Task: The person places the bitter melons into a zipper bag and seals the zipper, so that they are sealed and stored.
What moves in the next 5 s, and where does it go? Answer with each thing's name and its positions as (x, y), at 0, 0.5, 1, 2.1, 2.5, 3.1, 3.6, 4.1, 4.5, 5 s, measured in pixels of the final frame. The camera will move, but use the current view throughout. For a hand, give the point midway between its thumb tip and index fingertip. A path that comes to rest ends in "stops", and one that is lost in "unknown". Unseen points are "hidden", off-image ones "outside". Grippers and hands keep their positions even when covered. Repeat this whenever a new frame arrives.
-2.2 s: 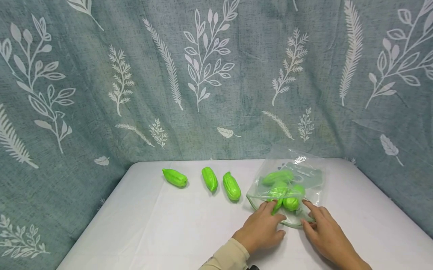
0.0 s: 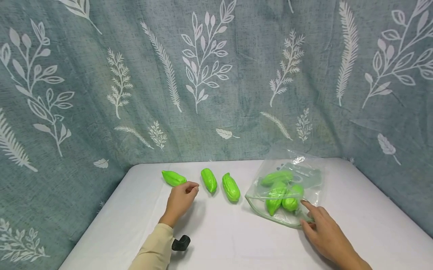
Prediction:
green bitter melon: (174, 178) (174, 178) (174, 178) (175, 178) (175, 177) (175, 177) (175, 176) (175, 177) (175, 175) (182, 174)
left hand: (204, 185) (193, 180) (184, 178) (185, 175) (187, 175) (186, 176) (188, 175) (187, 176) (185, 174) (190, 174)

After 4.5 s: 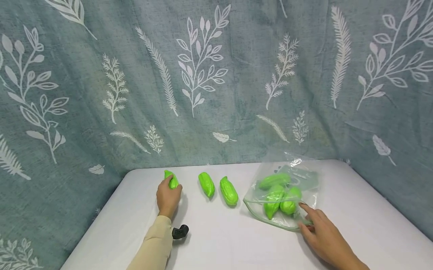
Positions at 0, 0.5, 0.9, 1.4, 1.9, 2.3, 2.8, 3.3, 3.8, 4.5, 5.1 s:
green bitter melon: (172, 179) (179, 178) (187, 183) (195, 184) (210, 188) (217, 191) (223, 192) (226, 194) (227, 196) (241, 203) (253, 217)
left hand: (182, 178) (187, 178) (195, 183) (203, 184) (215, 189) (221, 191) (228, 192) (229, 195) (229, 196) (241, 204) (249, 216)

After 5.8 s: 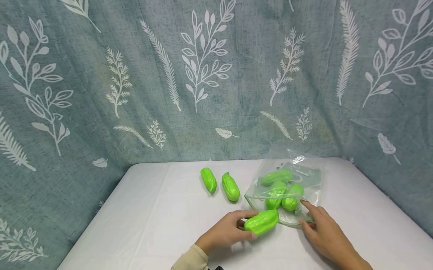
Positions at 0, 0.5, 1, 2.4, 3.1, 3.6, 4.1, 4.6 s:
green bitter melon: (261, 222) (264, 221) (270, 219) (272, 209) (272, 208) (274, 207) (278, 203) (279, 201)
left hand: (261, 220) (264, 220) (269, 218) (271, 209) (268, 220) (274, 224) (279, 224) (281, 226)

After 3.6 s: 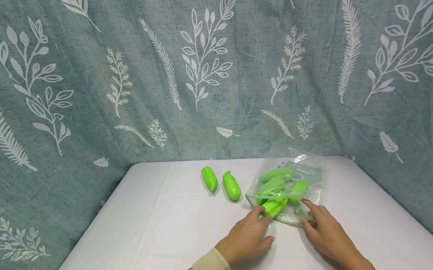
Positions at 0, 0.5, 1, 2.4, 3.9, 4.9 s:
green bitter melon: (275, 206) (279, 202) (280, 200) (284, 195) stops
left hand: (275, 223) (280, 223) (282, 225) (289, 229) (265, 210) (233, 190)

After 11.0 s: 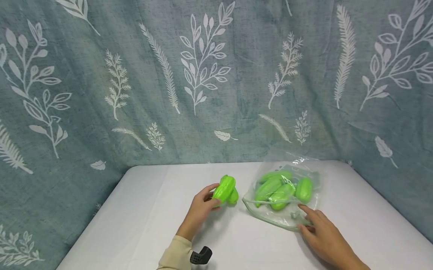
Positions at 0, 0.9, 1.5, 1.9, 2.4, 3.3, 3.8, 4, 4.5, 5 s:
green bitter melon: (224, 190) (233, 195) (234, 196) (243, 203) (253, 208) (270, 219) (276, 218) (279, 217) (283, 215) (285, 216)
left hand: (225, 189) (234, 195) (236, 197) (242, 202) (250, 208) (266, 216) (275, 215) (277, 215) (281, 214) (282, 216)

